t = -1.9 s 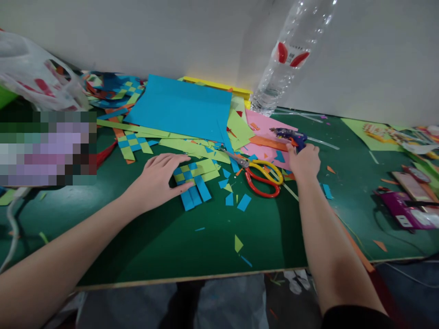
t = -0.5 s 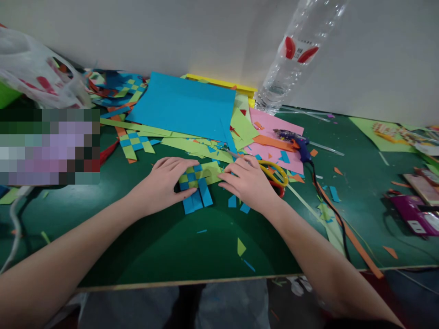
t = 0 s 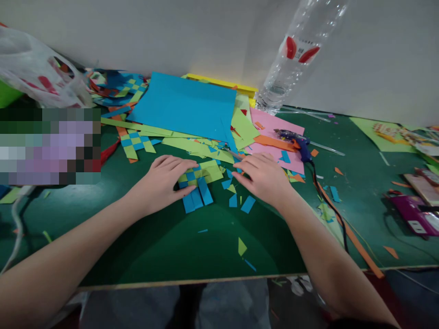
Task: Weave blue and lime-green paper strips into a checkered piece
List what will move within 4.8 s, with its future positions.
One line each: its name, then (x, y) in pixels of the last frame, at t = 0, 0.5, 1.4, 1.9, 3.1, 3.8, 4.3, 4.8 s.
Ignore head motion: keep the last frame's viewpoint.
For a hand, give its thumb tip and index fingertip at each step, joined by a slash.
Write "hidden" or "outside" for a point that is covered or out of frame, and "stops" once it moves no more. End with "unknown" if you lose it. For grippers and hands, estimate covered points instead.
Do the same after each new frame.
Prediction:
scissors with red and yellow handles: (255, 167) (253, 166) (253, 166) (253, 165) (254, 164) (248, 163) (243, 173) (241, 175)
left hand: (195, 185)/(198, 168) (190, 197)/(195, 165) (183, 194)/(197, 174) (185, 183)/(197, 170) (197, 188)/(197, 163) stops
right hand: (233, 173)/(234, 169) (253, 175)/(262, 171) (257, 183)/(268, 179) (259, 181)/(269, 173) (263, 177)/(269, 170) (258, 178)/(257, 159) (247, 178)/(247, 167) (244, 180)/(245, 169)

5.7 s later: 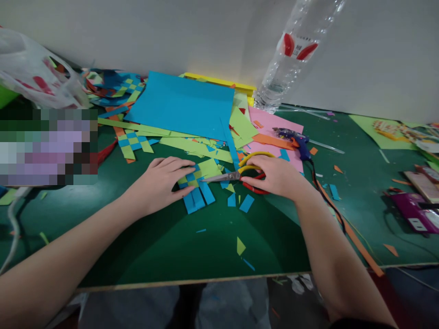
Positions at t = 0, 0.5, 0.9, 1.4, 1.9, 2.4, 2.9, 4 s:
scissors with red and yellow handles: (239, 175) (242, 176) (245, 177) (239, 178) (241, 180) (241, 174) (240, 180) (255, 151)
left hand: (195, 186)/(196, 171) (195, 186)/(196, 170) (195, 186)/(197, 170) (195, 186)/(196, 170) (195, 186)/(196, 170) (195, 186)/(197, 171) (195, 186)/(197, 170) (189, 177)/(194, 161)
right hand: (242, 179)/(243, 168) (246, 180)/(245, 170) (249, 180)/(249, 172) (242, 181)/(241, 171) (246, 183)/(245, 176) (246, 178)/(247, 169) (247, 183)/(246, 175) (258, 156)/(267, 150)

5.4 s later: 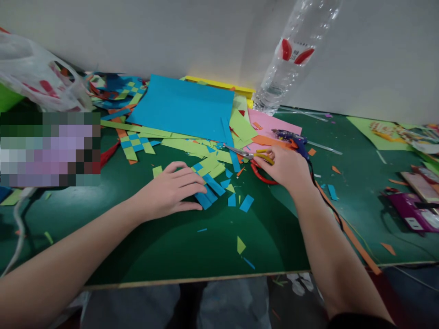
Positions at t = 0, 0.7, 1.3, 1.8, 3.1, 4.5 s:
dark blue hot glue gun: (293, 138) (293, 138) (293, 138) (292, 138) (297, 131) (226, 154)
left hand: (204, 205)/(205, 195) (198, 188)/(200, 191) (188, 172)/(191, 164) (187, 174)/(191, 174) (188, 174)/(192, 173) (181, 168)/(182, 167)
right hand: (255, 159)/(266, 154) (259, 155)/(268, 155) (275, 152)/(274, 155) (300, 146)/(301, 141) (305, 146)/(308, 138) (238, 166)/(240, 150)

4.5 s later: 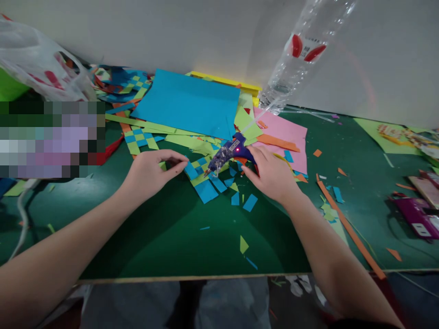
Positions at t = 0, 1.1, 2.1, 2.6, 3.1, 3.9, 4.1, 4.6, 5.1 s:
dark blue hot glue gun: (232, 152) (228, 154) (226, 155) (226, 155) (226, 155) (231, 154) (235, 151) (259, 137) (277, 128)
left hand: (185, 164)/(186, 164) (185, 163)/(185, 165) (187, 164)/(186, 165) (186, 165)/(186, 166) (187, 164)/(187, 166) (187, 165)/(187, 165) (188, 165)/(187, 166) (190, 167)/(190, 155) unknown
right hand: (243, 165)/(245, 148) (241, 166)/(241, 151) (240, 167)/(240, 151) (240, 167)/(240, 152) (241, 168)/(239, 152) (243, 169)/(242, 150) (249, 166)/(247, 148) (267, 153)/(268, 137) (280, 146)/(286, 131)

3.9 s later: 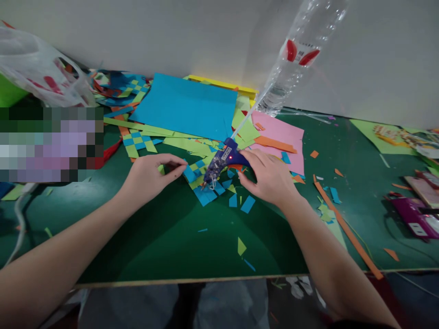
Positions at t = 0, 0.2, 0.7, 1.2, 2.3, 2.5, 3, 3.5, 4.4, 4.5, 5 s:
scissors with red and yellow handles: (257, 160) (257, 160) (257, 160) (257, 160) (257, 160) (257, 160) (256, 159) (257, 159) (236, 175) (234, 178) (233, 181)
dark blue hot glue gun: (227, 156) (232, 153) (255, 139) (272, 130) (300, 138) stops
left hand: (184, 167)/(185, 168) (185, 167)/(185, 168) (188, 169)/(188, 158) unknown
right hand: (241, 171)/(239, 152) (246, 168)/(244, 150) (264, 155)/(265, 139) (277, 148)/(283, 133) (297, 152)/(310, 148) (297, 149)/(309, 139) (261, 170)/(269, 168) (262, 170)/(269, 164) (247, 183)/(243, 168) (246, 184)/(241, 169) (248, 184)/(239, 171)

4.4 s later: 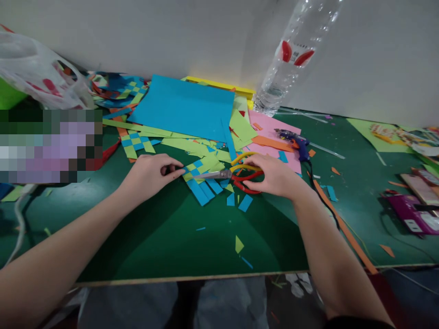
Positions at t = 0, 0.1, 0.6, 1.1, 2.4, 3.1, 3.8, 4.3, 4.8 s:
scissors with red and yellow handles: (230, 173) (228, 176) (229, 178) (228, 181) (233, 179) (235, 176) (231, 179) (240, 155) (248, 149)
left hand: (185, 169)/(182, 169) (185, 170)/(182, 169) (185, 171)/(182, 169) (185, 171)/(182, 169) (185, 170)/(182, 169) (185, 171)/(182, 169) (185, 171)/(182, 169) (190, 174)/(183, 169) (192, 184)/(186, 169)
right hand: (245, 182)/(240, 167) (243, 183)/(238, 168) (245, 183)/(237, 170) (246, 185)/(239, 172) (249, 182)/(241, 167) (251, 181)/(242, 167) (246, 184)/(239, 169) (251, 166)/(250, 152) (253, 162)/(257, 151)

